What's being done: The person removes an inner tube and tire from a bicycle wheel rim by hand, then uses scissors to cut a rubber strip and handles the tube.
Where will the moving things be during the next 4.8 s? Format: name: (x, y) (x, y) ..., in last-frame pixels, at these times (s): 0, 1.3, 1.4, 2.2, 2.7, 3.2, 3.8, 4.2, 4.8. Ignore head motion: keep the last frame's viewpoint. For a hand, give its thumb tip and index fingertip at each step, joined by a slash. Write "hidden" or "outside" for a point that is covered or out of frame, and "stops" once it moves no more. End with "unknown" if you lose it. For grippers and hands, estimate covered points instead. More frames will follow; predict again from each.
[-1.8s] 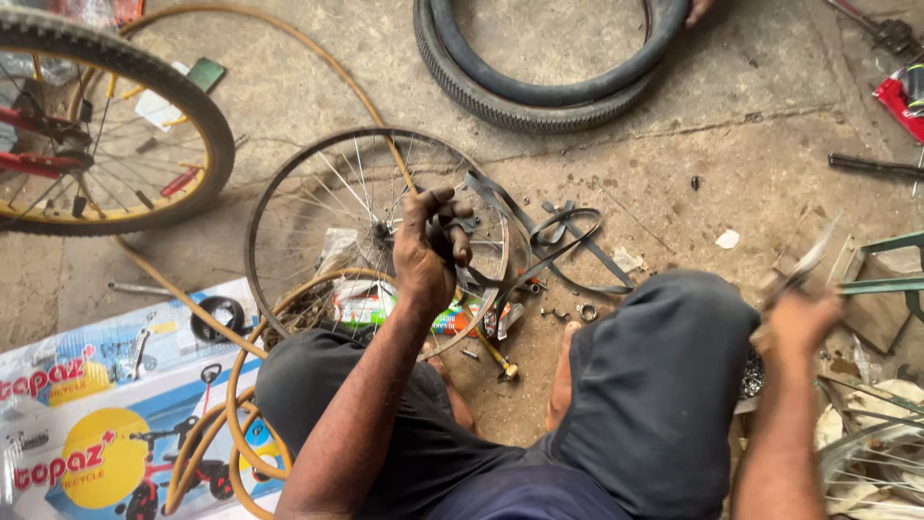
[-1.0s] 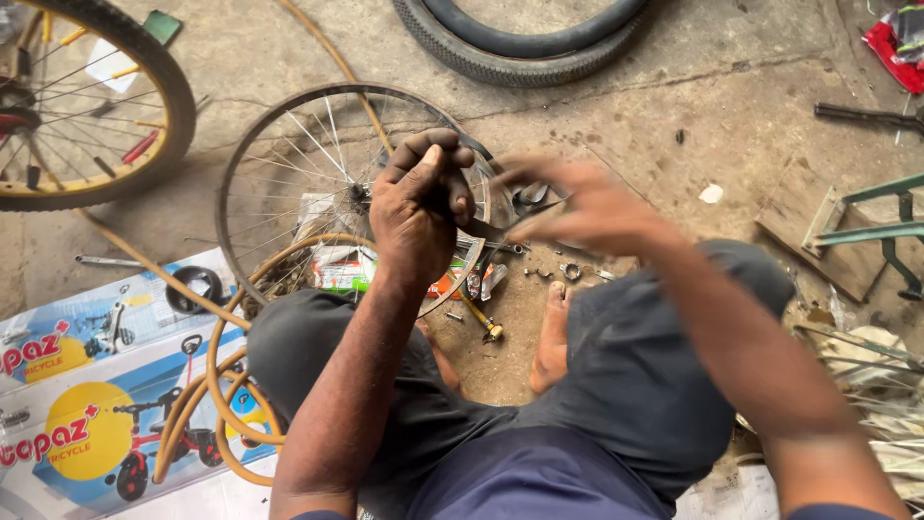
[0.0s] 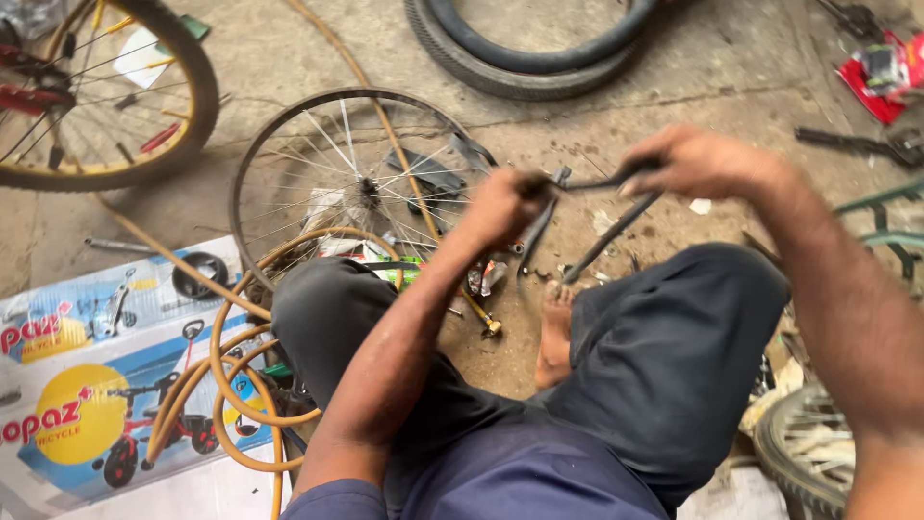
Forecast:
black rubber strip: (589, 183) (592, 132) (582, 134) (503, 105) (506, 127) (529, 137) (499, 132) (517, 112) (525, 144)
left hand: (555, 197)/(554, 192) (460, 202)/(459, 208) (438, 192)/(438, 194) (468, 124)/(469, 103) (478, 127)/(480, 106) (500, 147)/(504, 128) (501, 136)/(495, 129) (513, 140)/(509, 117) (512, 154)/(527, 137)
right hand: (626, 194)/(619, 183) outside/(899, 342) outside/(910, 291) (534, 139)/(528, 124) (536, 141)/(530, 129) (547, 132)/(540, 120) (531, 119)/(541, 108) (519, 127)/(525, 122) (541, 136)/(544, 126)

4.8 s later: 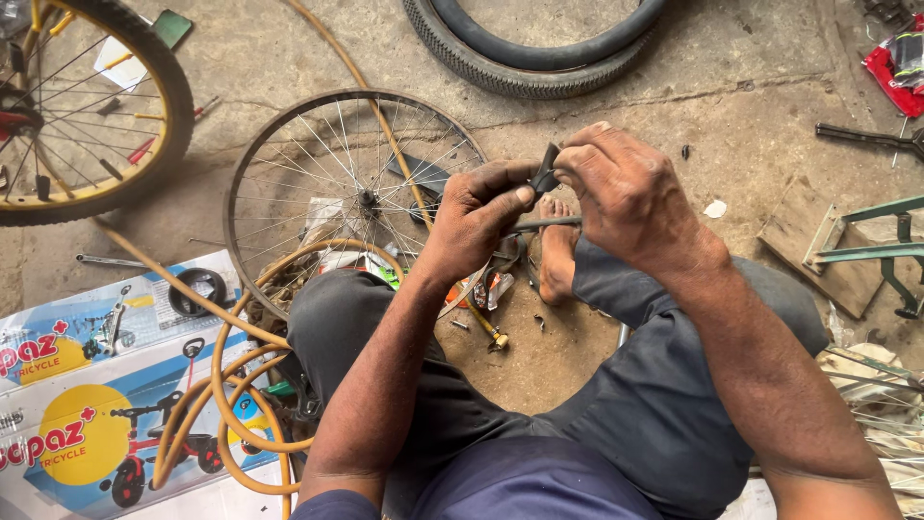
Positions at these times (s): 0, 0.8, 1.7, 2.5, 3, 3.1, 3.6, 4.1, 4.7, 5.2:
black rubber strip: (543, 181) (546, 205) (540, 210) (533, 214) (530, 237) (531, 243) (533, 239) (668, 184) (767, 170) (718, 165)
left hand: (529, 192)/(544, 170) (535, 212)/(549, 200) (526, 193)/(535, 196) (528, 212)/(532, 200) (522, 231)/(514, 222) (525, 236)/(516, 216) (528, 233)/(517, 206) (448, 192)/(434, 175) (523, 273)/(519, 255) (583, 310)/(582, 288)
right hand: (561, 174)/(565, 163) (563, 199)/(566, 195) (562, 199)/(542, 171) (539, 226)/(542, 214) (561, 251)/(544, 225) (555, 247)/(542, 223) (542, 243)/(535, 235) (817, 97)/(800, 101) (864, 146)/(842, 149) (825, 116)/(804, 120)

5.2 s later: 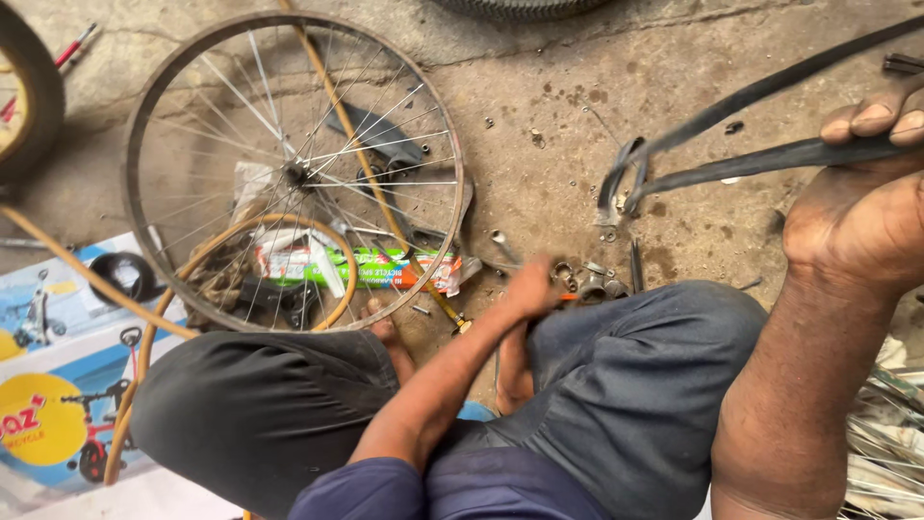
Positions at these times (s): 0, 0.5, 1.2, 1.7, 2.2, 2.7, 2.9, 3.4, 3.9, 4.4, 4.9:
black rubber strip: (722, 166) (698, 169) (730, 194) (714, 235) (486, 341) (510, 307) (504, 303) (493, 310) (502, 298) (503, 306) (490, 307)
bare spoked bicycle wheel rim: (294, 173) (307, 188) (348, 121) (479, 164) (507, 274) (496, 228) (496, 231) (674, 252) (594, 182) (590, 187) (568, 186)
metal wrench: (511, 254) (515, 289) (515, 289) (515, 289) hidden hidden hidden hidden hidden hidden hidden
left hand: (556, 284)/(557, 256) (431, 276)/(431, 260) (156, 93)/(126, 79) (347, 178)/(314, 154) (362, 331)/(331, 293) (294, 295)/(268, 259) (290, 309)/(253, 263) (452, 323)/(450, 287) (400, 267)/(374, 272) (408, 274)/(368, 273) (769, 185)/(744, 74)
right hand: (904, 109)/(869, 112) (902, 58)/(858, 87) outside outside/(923, 201) (452, 434)/(449, 420) (457, 379)/(455, 372) (458, 380)/(452, 372) (453, 380)/(449, 373) (453, 374)/(456, 367) (452, 375)/(456, 366) (418, 394)/(416, 382)

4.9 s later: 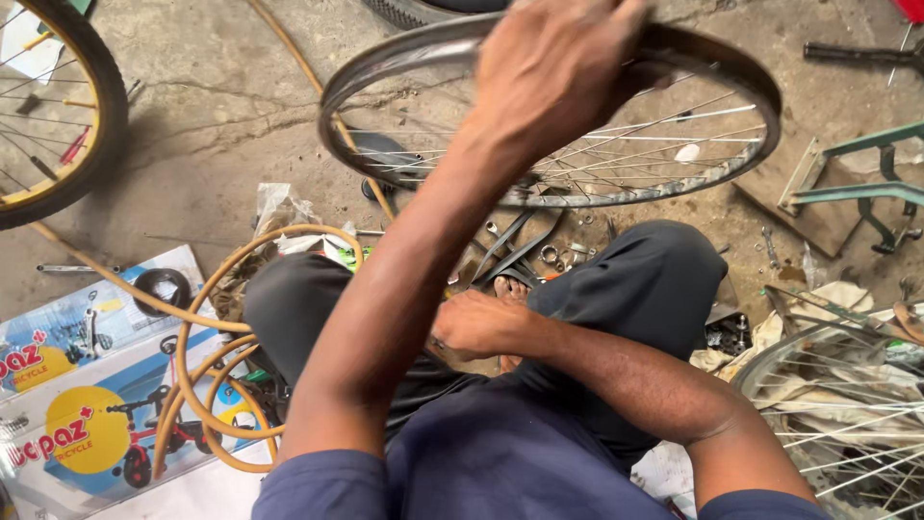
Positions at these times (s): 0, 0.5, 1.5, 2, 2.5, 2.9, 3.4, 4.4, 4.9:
black rubber strip: (498, 263) (509, 376) (471, 247) (472, 242) (477, 244) (490, 244) (495, 220) (553, 193) (595, 185)
bare spoked bicycle wheel rim: (549, 113) (440, 199) (444, 246) (438, 240) (443, 243) (450, 241) (490, 219) (553, 190) (589, 187)
left hand: (669, 72)/(639, 7) (446, 199)/(427, 171) (430, 242)/(402, 241) (434, 242)/(405, 243) (439, 243)/(410, 245) (462, 238)/(429, 235) (352, 211)/(346, 231) (345, 214)/(354, 216) (387, 197)/(403, 203)
right hand: (445, 344)/(442, 337) (487, 514)/(476, 504) (515, 233)/(525, 230) (515, 234)/(530, 232) (524, 234)/(533, 223) (531, 258)/(527, 248) (620, 205)/(655, 204) (800, 101)/(814, 144) (846, 105)/(840, 139)

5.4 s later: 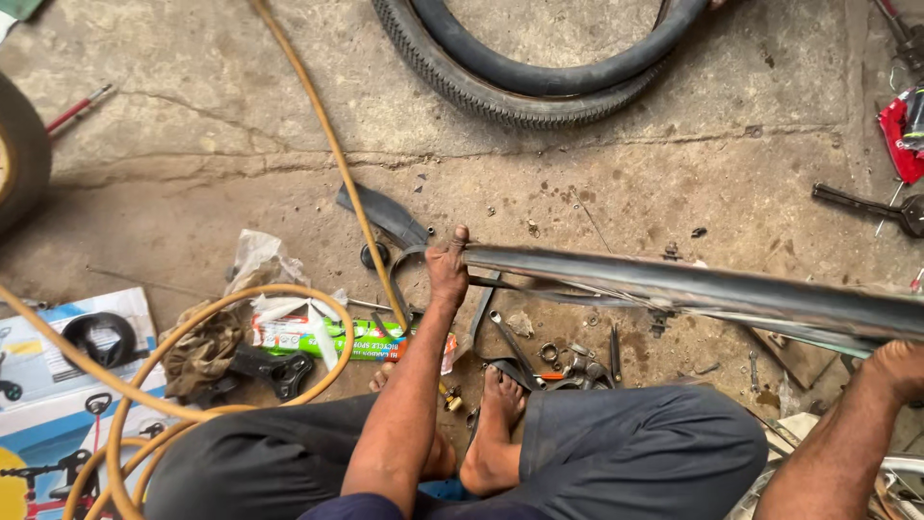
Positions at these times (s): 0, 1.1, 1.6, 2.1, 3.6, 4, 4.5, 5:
black rubber strip: (671, 282) (395, 310) (409, 383) (456, 350) (476, 330) (448, 319) (439, 321) (496, 302)
bare spoked bicycle wheel rim: (667, 289) (417, 369) (432, 372) (456, 350) (476, 330) (458, 316) (446, 314) (483, 285)
left hand: (464, 233)/(474, 250) (235, 484)/(240, 388) outside outside outside outside outside (527, 408)/(536, 372)

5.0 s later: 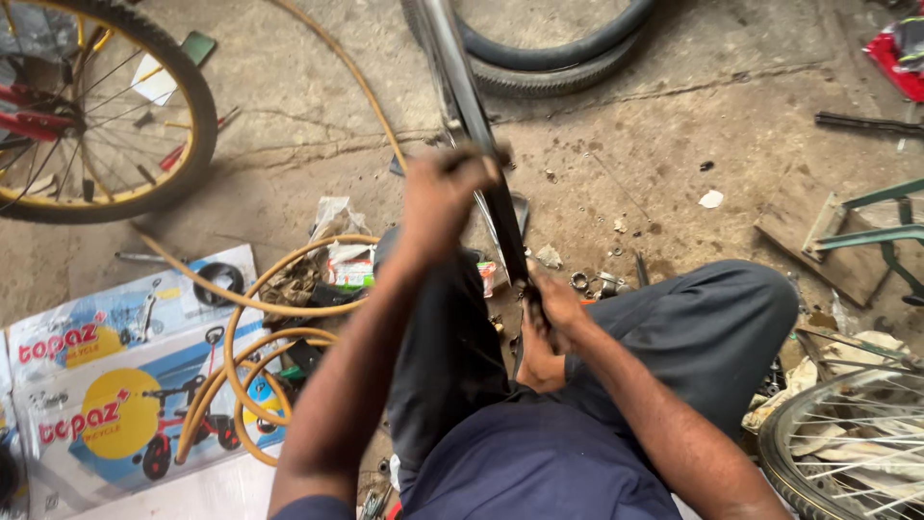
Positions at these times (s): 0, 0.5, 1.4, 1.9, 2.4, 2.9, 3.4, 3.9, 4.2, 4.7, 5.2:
black rubber strip: (488, 166) (475, 93) (435, 77) (389, 203) (490, 143) (518, 175) (487, 183) (463, 206) (462, 207) stops
bare spoked bicycle wheel rim: (476, 152) (451, 72) (428, 69) (400, 108) (526, 138) (561, 180) (542, 194) (523, 205) stops
left hand: (491, 172)/(500, 158) outside (445, 118)/(455, 113) (389, 68)/(319, 13) (429, 210)/(441, 169) (458, 190)/(465, 159) (437, 195)/(432, 184) (420, 217)/(417, 201) (417, 222)/(422, 205) (412, 223)/(408, 205) (418, 231)/(406, 217)
right hand: (523, 274)/(518, 295) (537, 182)/(539, 179) (502, 183)/(499, 198) (469, 290)/(459, 278) (678, 61)/(671, 51) (565, 133)/(585, 150) (527, 159)/(541, 155) (492, 184)/(506, 175) (487, 187)/(502, 176) (477, 191)/(493, 179) (488, 190)/(502, 178)

